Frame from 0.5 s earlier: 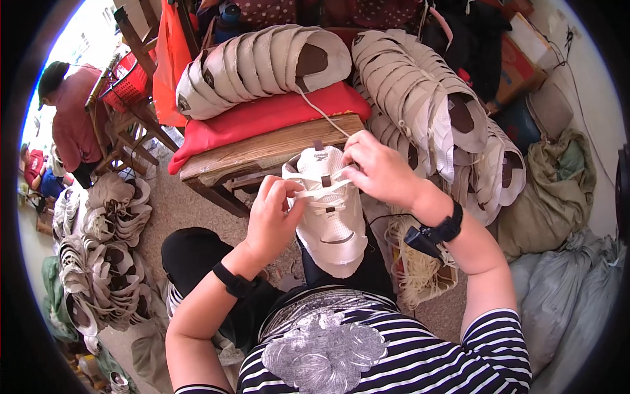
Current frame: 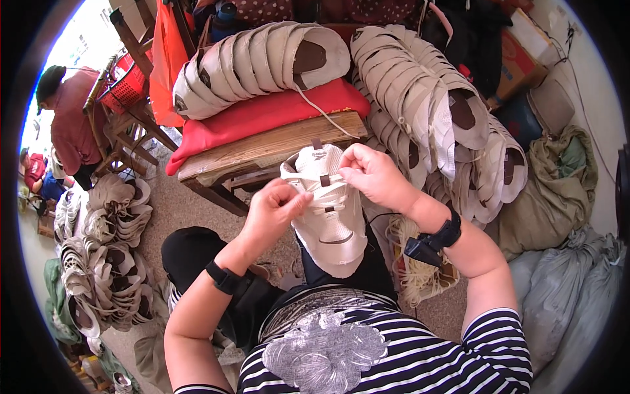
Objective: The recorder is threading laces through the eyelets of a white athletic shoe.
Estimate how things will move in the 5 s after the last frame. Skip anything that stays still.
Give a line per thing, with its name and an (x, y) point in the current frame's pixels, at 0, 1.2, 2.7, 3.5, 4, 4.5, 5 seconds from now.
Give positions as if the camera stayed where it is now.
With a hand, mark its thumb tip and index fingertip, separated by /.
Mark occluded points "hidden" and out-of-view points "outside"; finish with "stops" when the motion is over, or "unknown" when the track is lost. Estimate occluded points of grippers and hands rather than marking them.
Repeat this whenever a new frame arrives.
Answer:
left hand: (311, 199)/(302, 210) (276, 184)/(279, 178) (263, 173)/(281, 176) (145, 197)/(152, 190) (201, 187)/(202, 174) (293, 187)/(296, 194) (297, 184)/(285, 187)
right hand: (343, 172)/(344, 169) (351, 194)/(352, 184) (347, 175)/(350, 178) (389, 203)/(386, 206) (423, 208)/(422, 201) (370, 180)/(362, 165) (357, 180)/(356, 187)

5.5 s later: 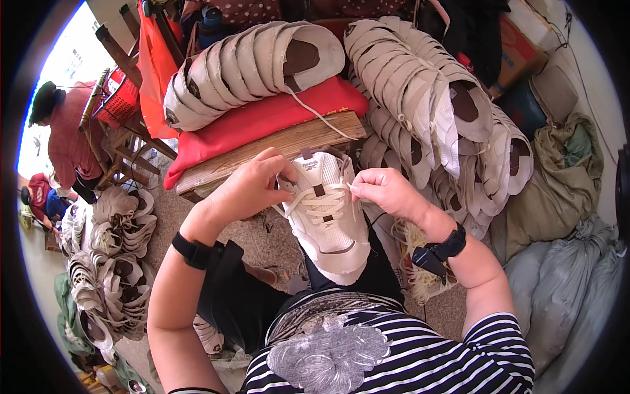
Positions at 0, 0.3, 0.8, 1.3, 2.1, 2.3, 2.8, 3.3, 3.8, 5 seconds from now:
left hand: (287, 200)/(290, 181) (290, 194)/(292, 181) (298, 188)/(294, 188) (294, 166)/(299, 176) (300, 158)/(300, 155) (293, 116)/(300, 111) (308, 159)/(318, 153) (234, 179)/(241, 183) (278, 187)/(282, 193) (286, 183)/(280, 171)
right hand: (352, 189)/(353, 198) (354, 181)/(362, 188) (352, 185)/(346, 168) (338, 186)/(352, 185) (324, 149)/(326, 157) (304, 132)/(303, 137) (308, 125)/(302, 128) (372, 150)/(370, 145) (358, 172)/(357, 170) (354, 179)/(351, 173)

